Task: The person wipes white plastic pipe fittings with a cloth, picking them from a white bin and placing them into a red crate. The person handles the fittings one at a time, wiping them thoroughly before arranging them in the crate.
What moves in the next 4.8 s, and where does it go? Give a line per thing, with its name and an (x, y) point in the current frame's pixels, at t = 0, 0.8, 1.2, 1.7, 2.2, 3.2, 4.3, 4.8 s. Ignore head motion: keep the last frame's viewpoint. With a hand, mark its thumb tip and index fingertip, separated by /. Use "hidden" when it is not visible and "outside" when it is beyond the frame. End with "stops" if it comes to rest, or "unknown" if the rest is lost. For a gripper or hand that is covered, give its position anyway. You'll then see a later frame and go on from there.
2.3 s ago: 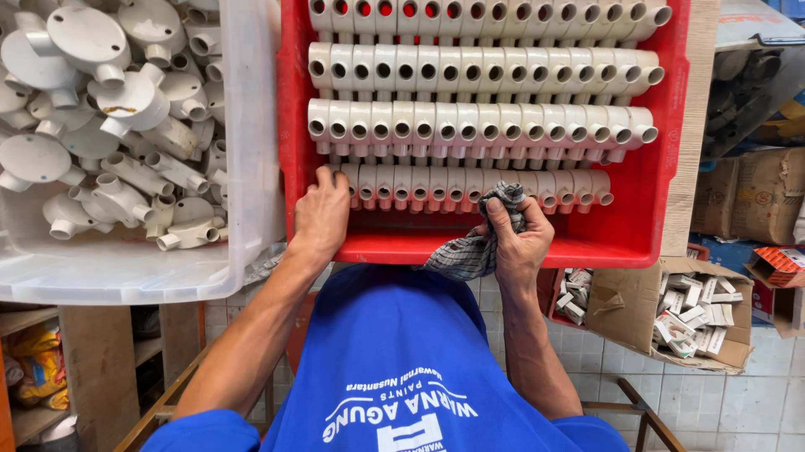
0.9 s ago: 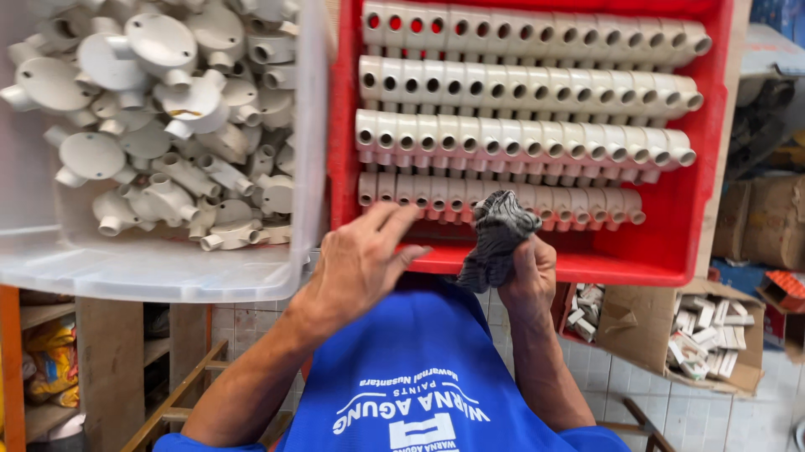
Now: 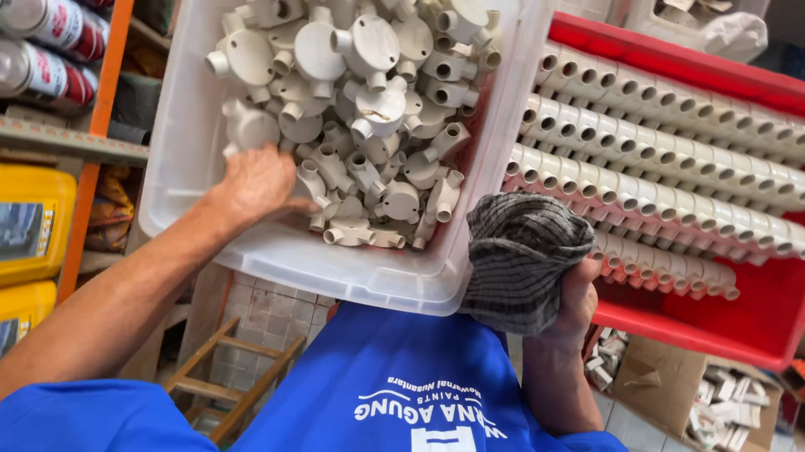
grey checked cloth: (522, 261) (386, 286) (652, 278) (752, 315) (798, 332) (767, 352) (784, 336) (739, 335)
white round pipe fitting: (253, 131) (522, 238) (683, 306) (799, 347) (777, 347) (779, 360) (754, 315) (718, 312)
left hand: (321, 219)/(281, 184) (515, 267)/(566, 283) (632, 377)/(630, 270) (784, 410)/(763, 314) (760, 315)/(756, 312) (765, 376)/(762, 330) (743, 316)/(750, 279) (731, 320)/(731, 285)
right hand: (594, 267)/(546, 235) (482, 306)/(463, 307) (644, 349)/(635, 275) (737, 333)/(735, 311) (789, 349)/(772, 322) (764, 362)/(745, 349) (765, 363)/(767, 328) (742, 357)/(727, 346)

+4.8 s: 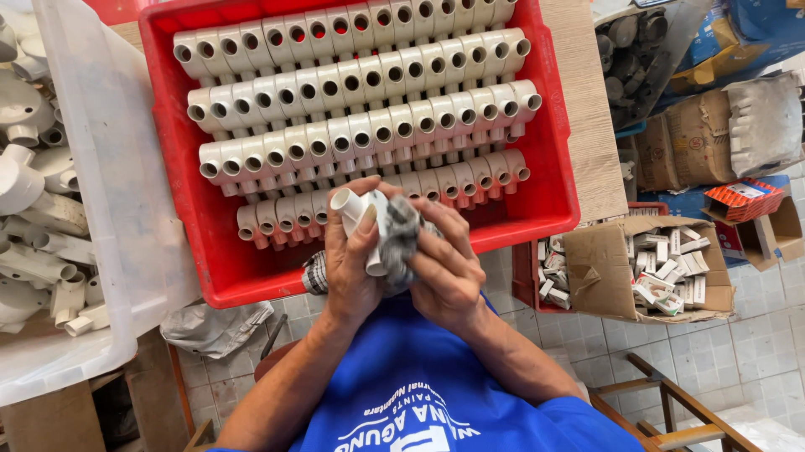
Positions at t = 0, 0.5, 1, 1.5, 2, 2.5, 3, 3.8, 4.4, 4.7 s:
grey checked cloth: (398, 239) (456, 258) (490, 256) (485, 256) (476, 254) (459, 246) (367, 219) outside (212, 245) (337, 236)
white round pipe fitting: (365, 226) (429, 215) (533, 164) (526, 158) stops
white round pipe fitting: outside outside outside outside outside outside outside outside (54, 266) (204, 232)
left hand: (371, 228)/(378, 190) (440, 212)/(445, 181) (560, 179)/(549, 144) (552, 190)/(540, 154) (531, 183)/(548, 141) (458, 187)/(459, 176) outside outside outside/(57, 272) (153, 248)/(189, 220)
right hand: (405, 260)/(396, 255) (511, 252)/(509, 241) (526, 247)/(523, 244) (520, 248)/(518, 243) (515, 245)/(514, 241) (488, 257)/(486, 227) (385, 231)/(371, 187) outside (198, 295)/(203, 272) (328, 240)/(336, 236)

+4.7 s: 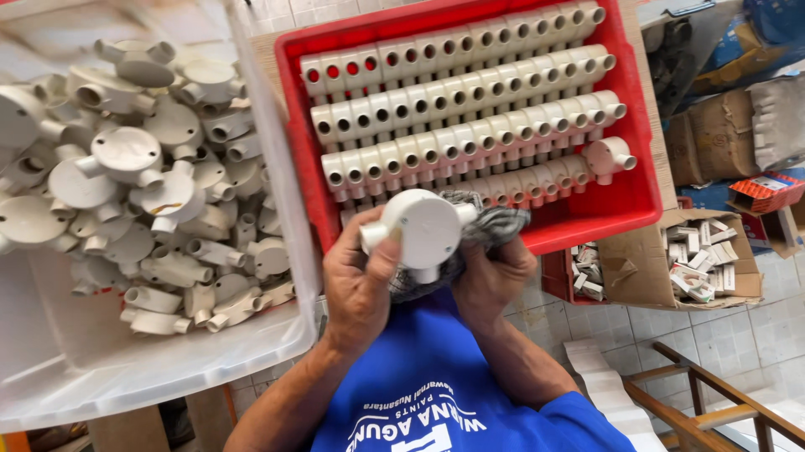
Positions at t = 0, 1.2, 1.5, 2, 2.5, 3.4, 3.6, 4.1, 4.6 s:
grey checked cloth: (475, 232) (562, 241) (554, 242) (578, 255) (562, 254) (561, 227) (552, 227) (579, 256) (573, 256)
white round pipe fitting: (420, 230) (498, 222) (535, 249) (519, 275) (524, 252) (527, 248) (525, 230) (595, 215) (593, 199)
left hand: (395, 243)/(400, 221) (507, 248)/(490, 211) (550, 277)/(523, 234) (531, 274)/(523, 239) (542, 266)/(494, 242) (513, 224)/(531, 201) (502, 226)/(520, 219) (595, 238)/(602, 203) (612, 226)/(590, 178)
right hand: (469, 236)/(474, 233) (558, 261)/(571, 256) (534, 268)/(536, 258) (547, 287)/(564, 280) (544, 278)/(543, 268) (540, 290)/(530, 250) (556, 269)/(544, 264) (605, 238)/(591, 230) (601, 236)/(604, 231)

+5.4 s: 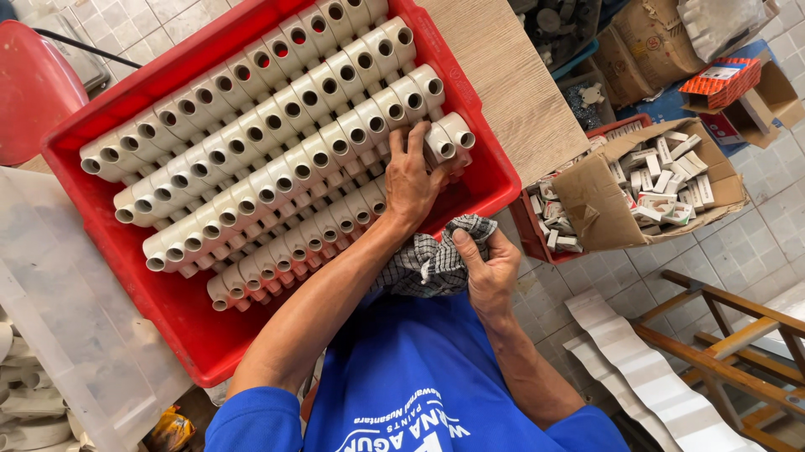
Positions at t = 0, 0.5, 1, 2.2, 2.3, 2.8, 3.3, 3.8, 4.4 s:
grey checked cloth: (430, 261) (425, 259) (210, 359) (107, 375) (19, 411) (134, 327) (294, 247) (272, 275) (323, 252)
white round pipe fitting: (31, 433) (31, 433) (31, 433) outside outside (23, 379) (196, 295) (188, 287) (240, 285)
left hand: (463, 169)/(429, 129) (429, 184)/(390, 148) (114, 387)/(151, 400) outside outside (1, 391)/(19, 338) (175, 298)/(163, 249) (172, 317)/(178, 247) (281, 321)/(202, 269)
right hand: (455, 240)/(460, 230) (453, 250)/(444, 231) (292, 313)/(253, 321) (111, 397)/(99, 372) outside/(23, 445) (123, 394)/(129, 329) (291, 283)/(299, 274) (249, 308)/(262, 266) (303, 238)/(308, 232)

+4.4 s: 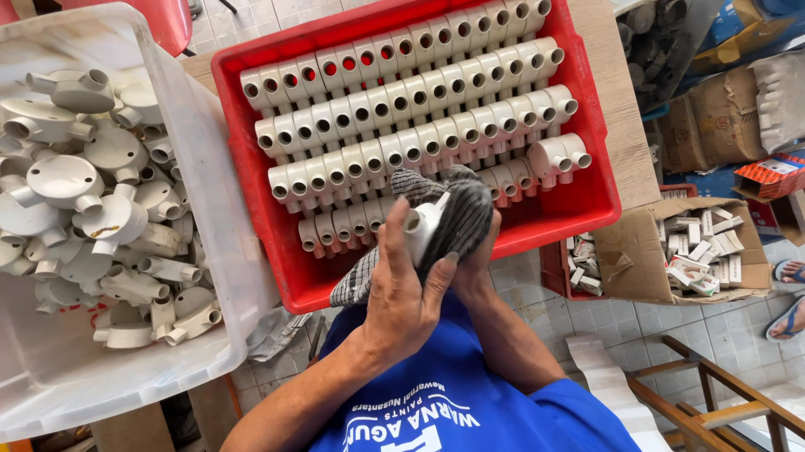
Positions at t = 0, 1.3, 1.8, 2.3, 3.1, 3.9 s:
grey checked cloth: (453, 223) (427, 239) (437, 236) (405, 250) (422, 244) (403, 238)
white round pipe fitting: (423, 229) (358, 246) (377, 246) (374, 255) (369, 267) (352, 240)
left hand: (449, 268)/(396, 207) (363, 243)/(341, 196) (395, 264)/(378, 216) (397, 288)/(398, 227) (394, 278)/(361, 215) (342, 246)/(337, 231)
right hand: (446, 206)/(438, 203) (408, 245)/(418, 239) (417, 225)/(437, 235) (396, 251)/(402, 269) (422, 231)/(405, 228) (394, 267)/(406, 246)

